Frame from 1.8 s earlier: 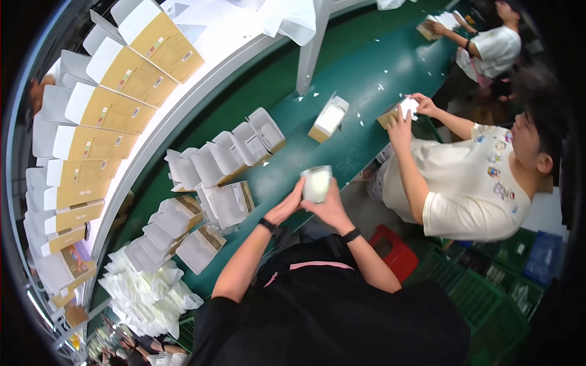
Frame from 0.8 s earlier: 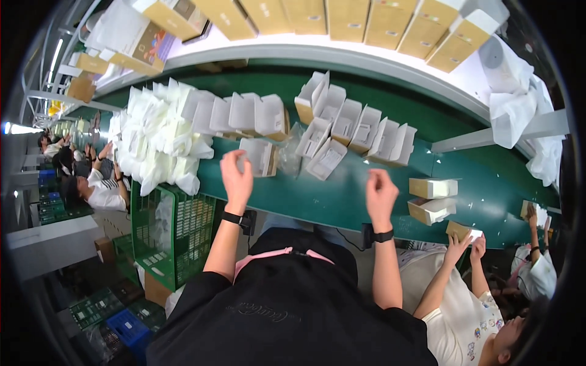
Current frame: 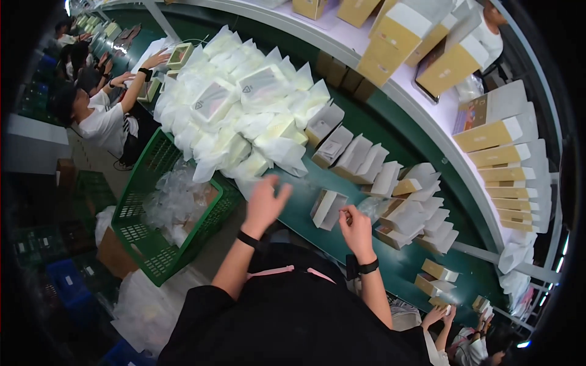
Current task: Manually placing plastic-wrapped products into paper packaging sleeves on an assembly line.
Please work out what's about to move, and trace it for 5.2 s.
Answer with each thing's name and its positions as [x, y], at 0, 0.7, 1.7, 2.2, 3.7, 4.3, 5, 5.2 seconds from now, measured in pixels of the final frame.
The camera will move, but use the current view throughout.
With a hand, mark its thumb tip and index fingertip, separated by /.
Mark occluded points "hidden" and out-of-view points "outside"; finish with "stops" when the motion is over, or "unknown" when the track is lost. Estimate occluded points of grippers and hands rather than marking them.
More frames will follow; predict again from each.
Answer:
tan paper packaging box: [328, 209] [328, 209] hidden hidden [325, 202] [329, 206] [325, 187] [338, 203]
plastic-wrapped pale yellow product: [249, 166] [251, 189] [303, 214] [285, 217] [354, 218] [338, 207] [332, 199] [344, 208]
left hand: [287, 190]/[275, 179] [249, 195]/[235, 178] [279, 192]/[280, 171] [285, 214]/[259, 185] [325, 207]/[317, 207] [328, 215]/[330, 215] [318, 182]/[319, 185] [325, 201]/[319, 207]
right hand: [341, 214]/[343, 212] [315, 224]/[317, 215] [348, 224]/[333, 210] [326, 234]/[328, 228] [341, 237]/[365, 227] [329, 208]/[353, 202] [317, 187]/[321, 187] [325, 200]/[329, 198]

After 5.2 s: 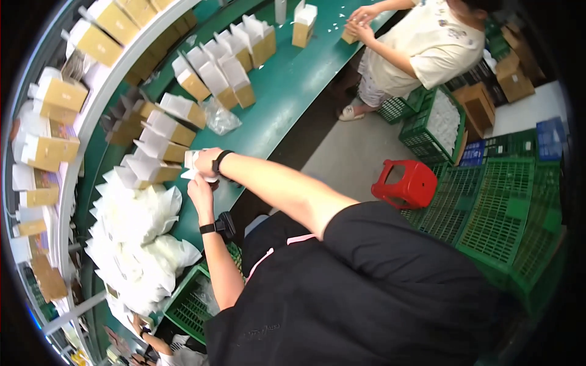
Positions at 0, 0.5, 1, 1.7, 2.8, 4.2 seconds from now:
tan paper packaging box: [194, 165] [276, 116] [321, 38] [341, 15] stops
plastic-wrapped pale yellow product: [193, 160] [284, 95] [320, 19] [302, 2] [302, 2] hidden
pair of open tan paper boxes: [227, 82] [227, 82] [227, 82] [220, 94] [268, 71] [292, 63]
tan paper packaging box: [176, 85] [176, 85] [176, 85] [176, 85] [176, 85] [180, 97]
left hand: [197, 177]/[208, 181] [268, 129]/[266, 142] [286, 38]/[282, 34] [231, 96]/[221, 106] [263, 85]/[264, 71] [183, 94]/[169, 97]
right hand: [201, 175]/[202, 169] [282, 154]/[289, 120] [319, 44]/[333, 31] [247, 110]/[241, 102] [291, 72]/[280, 65] [299, 60]/[298, 60]

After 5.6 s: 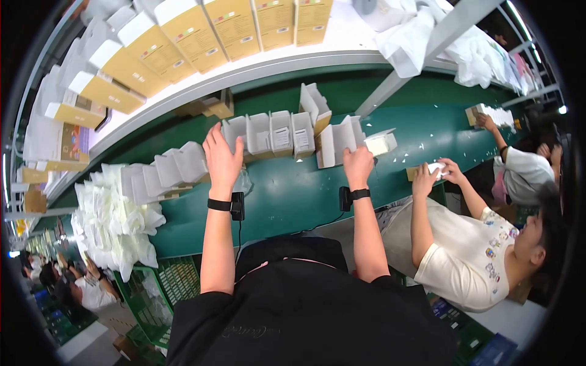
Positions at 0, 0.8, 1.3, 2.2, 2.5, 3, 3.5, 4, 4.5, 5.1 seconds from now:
pair of open tan paper boxes: [341, 142] [339, 145] [338, 154] [348, 132] stops
tan paper packaging box: [315, 107] [310, 112] [294, 134] [308, 138] [308, 138] hidden hidden hidden hidden hidden
tan paper packaging box: hidden hidden hidden hidden hidden hidden hidden [218, 111] [182, 131] [163, 250]
pair of open tan paper boxes: hidden hidden hidden hidden [193, 133] [224, 113] [248, 105] [230, 115] [206, 169] [239, 279]
left hand: [239, 137]/[224, 124] [314, 126]/[312, 128] [305, 150]/[303, 153] [186, 177]/[179, 171] [175, 166]/[168, 154] [199, 89]/[194, 82] [232, 79]/[226, 71] [199, 121]/[199, 110] [165, 159]/[178, 143] [156, 280]/[160, 273]
right hand: [349, 148]/[353, 151] [344, 155]/[346, 154] [346, 161]/[351, 161] [355, 143]/[360, 146] [355, 119]/[360, 113] [220, 79]/[226, 58] [254, 82]/[255, 73] [283, 110]/[276, 109] [281, 165]/[271, 161] [288, 282]/[282, 283]

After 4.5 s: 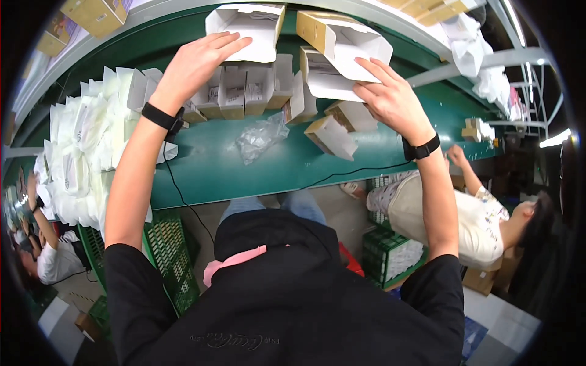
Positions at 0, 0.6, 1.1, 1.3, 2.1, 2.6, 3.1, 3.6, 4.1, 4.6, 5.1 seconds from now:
tan paper packaging box: [245, 31] [176, 178] [191, 180] [194, 177] stops
tan paper packaging box: hidden [197, 222] [212, 168] stops
pair of open tan paper boxes: [339, 55] [353, 194] [297, 163] [287, 164] stops
crumpled clear plastic bag: [262, 137] [262, 137] [262, 137] [262, 137] [264, 146] [250, 214] [390, 52] [325, 52] stops
plastic-wrapped pale yellow product: hidden hidden hidden hidden hidden hidden hidden hidden hidden [118, 157] [138, 226]
left hand: [213, 53]/[247, 36] [159, 230]/[177, 214] [187, 179]/[196, 175] [190, 175]/[200, 171] [244, 222]/[254, 208] [241, 204]/[246, 193] [289, 223]/[281, 204] [205, 222]/[195, 215] [135, 168]/[114, 161] [108, 156]/[105, 150] [161, 251]/[151, 238]
right hand: [370, 97]/[364, 89] [367, 226]/[370, 224] [294, 183]/[298, 181] [294, 184]/[294, 175] [272, 172]/[270, 153] [255, 225]/[252, 203] [396, 78]/[412, 58] [310, 210]/[314, 197] [270, 203]/[270, 188] [215, 237]/[207, 222] [151, 249]/[146, 213]

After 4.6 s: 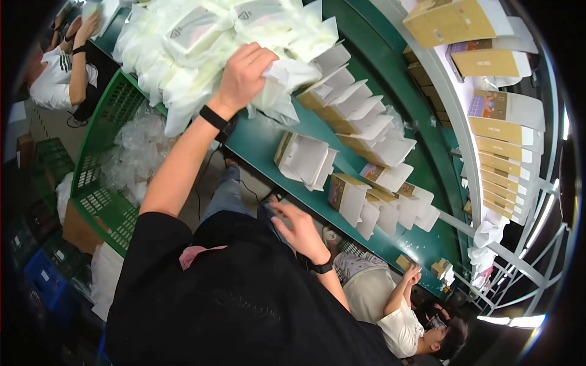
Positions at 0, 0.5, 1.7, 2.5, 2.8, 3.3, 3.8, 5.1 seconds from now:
tan paper packaging box: [298, 156] [298, 156] [298, 156] [298, 156] [298, 156] [285, 137] [298, 126] [298, 126]
plastic-wrapped pale yellow product: [273, 84] [253, 186] [237, 191] [333, 182] [325, 190] [306, 181] [299, 174] [282, 179]
left hand: [262, 71]/[270, 65] [299, 228]/[303, 214] [266, 177]/[281, 177] [337, 165]/[331, 154] [301, 145]/[307, 128] [279, 131]/[277, 110] [308, 171]/[309, 145] [318, 163]/[318, 160]
right hand: [278, 219]/[280, 202] [259, 206]/[277, 170] [309, 191]/[331, 172] [367, 215]/[368, 196] [359, 206]/[374, 198] [316, 188]/[345, 181] [318, 186]/[342, 180] [314, 210]/[312, 196]

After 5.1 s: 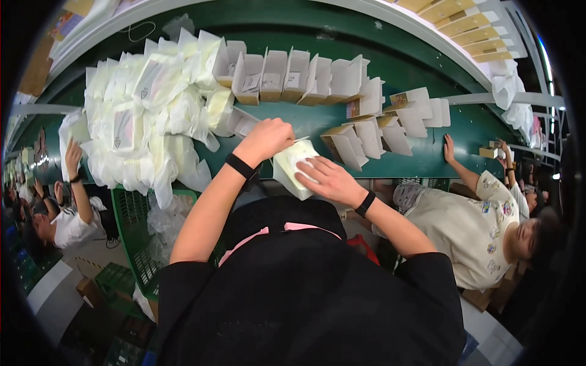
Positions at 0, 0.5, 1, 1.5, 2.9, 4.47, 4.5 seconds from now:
tan paper packaging box: [295, 146] [296, 157] [316, 149] [285, 168] [450, 148] stops
plastic-wrapped pale yellow product: [296, 168] [295, 160] [324, 144] [273, 180] [459, 149] stops
plastic-wrapped pale yellow product: hidden hidden hidden hidden [164, 118] [360, 201] [356, 203]
left hand: [289, 142]/[288, 140] [280, 152]/[284, 146] [283, 159]/[286, 153] [278, 170]/[292, 163] [182, 106]/[164, 104] [345, 193]/[342, 175] [340, 195]/[338, 178]
right hand: [312, 183]/[299, 174] [304, 170]/[292, 149] [306, 177]/[297, 157] [324, 191]/[341, 156] [428, 181]/[432, 176] [363, 185]/[361, 190] [363, 187]/[361, 190]

